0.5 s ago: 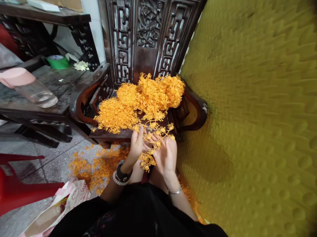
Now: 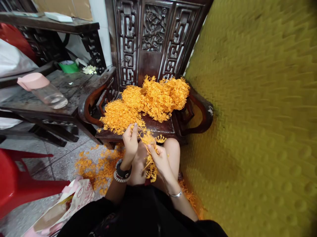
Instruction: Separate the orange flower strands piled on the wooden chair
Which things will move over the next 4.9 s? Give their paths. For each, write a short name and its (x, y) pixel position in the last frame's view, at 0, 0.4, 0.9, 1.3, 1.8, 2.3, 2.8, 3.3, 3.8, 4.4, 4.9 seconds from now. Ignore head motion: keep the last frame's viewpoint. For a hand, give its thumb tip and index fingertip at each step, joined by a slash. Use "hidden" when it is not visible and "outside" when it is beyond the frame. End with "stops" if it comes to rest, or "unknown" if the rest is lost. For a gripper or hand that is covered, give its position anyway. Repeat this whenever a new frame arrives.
orange plastic flower sprig: (150, 148) (165, 159) (173, 145) (161, 147) (152, 146) (150, 152) (152, 156) (170, 151) (165, 146) (163, 148) (161, 150)
left hand: (139, 126)/(140, 131) (96, 110)/(102, 114) (137, 122)/(141, 133) (146, 125)/(152, 125) unknown
right hand: (148, 144)/(149, 154) (163, 153)/(166, 161) (171, 142)/(168, 153) (152, 155)/(158, 159) (151, 151)/(154, 157) (147, 151)/(152, 159) (152, 148)/(154, 159) (170, 147)/(169, 155) (167, 145)/(160, 148) unknown

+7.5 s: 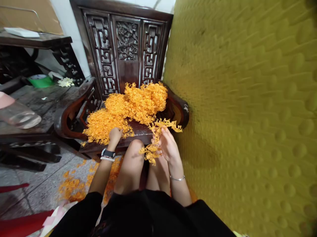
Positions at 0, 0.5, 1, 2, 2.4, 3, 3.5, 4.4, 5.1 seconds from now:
orange plastic flower sprig: (158, 137) (151, 136) (149, 138) (146, 148) (146, 150) (153, 147) (147, 147) (145, 134) (143, 147)
left hand: (123, 129)/(123, 135) (127, 126)/(129, 130) (140, 135)/(141, 139) (146, 130)/(147, 128) (138, 126)/(140, 128) (119, 115)/(116, 116) (149, 126)/(152, 128) (143, 133)/(140, 121) (121, 124)/(120, 137)
right hand: (162, 129)/(160, 126) (153, 128)/(150, 130) (157, 130)/(159, 139) (148, 137)/(147, 146) (146, 138)/(144, 149) (159, 137)/(156, 142) (144, 136)/(142, 140) (148, 129)/(148, 129) (153, 128)/(157, 137)

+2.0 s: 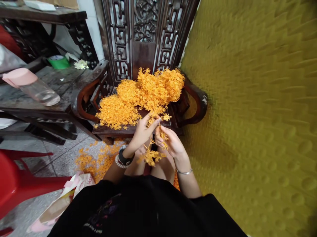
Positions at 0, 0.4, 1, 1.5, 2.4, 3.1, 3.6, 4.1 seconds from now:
orange plastic flower sprig: (157, 137) (156, 139) (164, 137) (157, 136) (157, 123) (153, 136) (158, 123) (179, 121)
left hand: (159, 118)/(160, 117) (150, 113)/(152, 116) (130, 102)/(128, 103) (162, 115)/(164, 117) (155, 121)/(153, 108) (133, 109)/(131, 123) (148, 121)/(149, 116) (139, 135)/(142, 144)
right hand: (161, 125)/(158, 135) (158, 127)/(154, 138) (172, 127)/(168, 132) (156, 125)/(153, 129) (161, 118)/(160, 118) (167, 117)/(169, 127) unknown

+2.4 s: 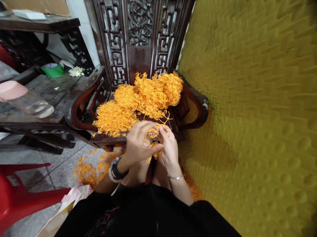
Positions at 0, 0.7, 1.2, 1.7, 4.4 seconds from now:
orange plastic flower sprig: (156, 133) (152, 148) (157, 135) (180, 130) (141, 150)
left hand: (154, 132)/(152, 118) (130, 120)/(129, 134) (146, 133)/(147, 127) (137, 150)/(141, 158) (140, 138)/(138, 139)
right hand: (160, 127)/(160, 126) (166, 127)/(169, 138) unknown

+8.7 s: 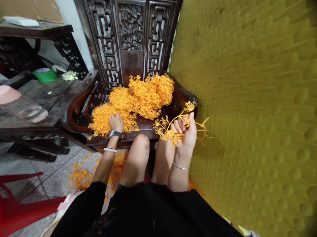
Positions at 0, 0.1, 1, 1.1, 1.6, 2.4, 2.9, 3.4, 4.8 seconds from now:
orange plastic flower sprig: (177, 126) (177, 126) (168, 137) (171, 145) (173, 164) (187, 138) (173, 135) (184, 163) (205, 164)
left hand: (122, 116)/(120, 113) (125, 117)/(122, 114) (156, 145)/(155, 152) (156, 154)/(155, 163) (145, 180)/(136, 189) (127, 118)/(125, 119) (159, 137)/(159, 126) (152, 174)/(144, 172) (145, 151)/(143, 158)
right hand: (195, 110)/(186, 127) (194, 111)/(185, 125) (167, 120)/(173, 129) (167, 126)/(174, 136) (167, 144)/(178, 161) (195, 118)/(196, 135) (180, 117)/(184, 128) (179, 142)/(191, 157) (226, 139)/(234, 159)

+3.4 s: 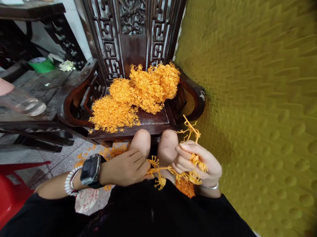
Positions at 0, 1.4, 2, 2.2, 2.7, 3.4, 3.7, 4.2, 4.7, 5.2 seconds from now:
orange plastic flower sprig: (187, 166) (211, 168) (198, 131) (195, 128) (194, 134) (214, 139) (202, 133) (178, 125) (188, 129) (198, 156)
left hand: (151, 175)/(143, 171) (144, 151)/(142, 156) (127, 104)/(121, 111) (132, 103)/(124, 109) (174, 139)/(174, 141) (133, 116)/(132, 120) (127, 113)/(126, 120) (168, 123)/(163, 112) (164, 132)/(164, 137) (129, 104)/(137, 109)
right hand: (182, 143)/(196, 161) (240, 142)/(247, 164) (221, 118)/(215, 124) (213, 118)/(208, 117) (202, 119)/(195, 133) (243, 119)/(223, 131) (218, 116)/(204, 124) (182, 113)/(176, 112) (188, 114)/(188, 124) (188, 130)/(185, 147)

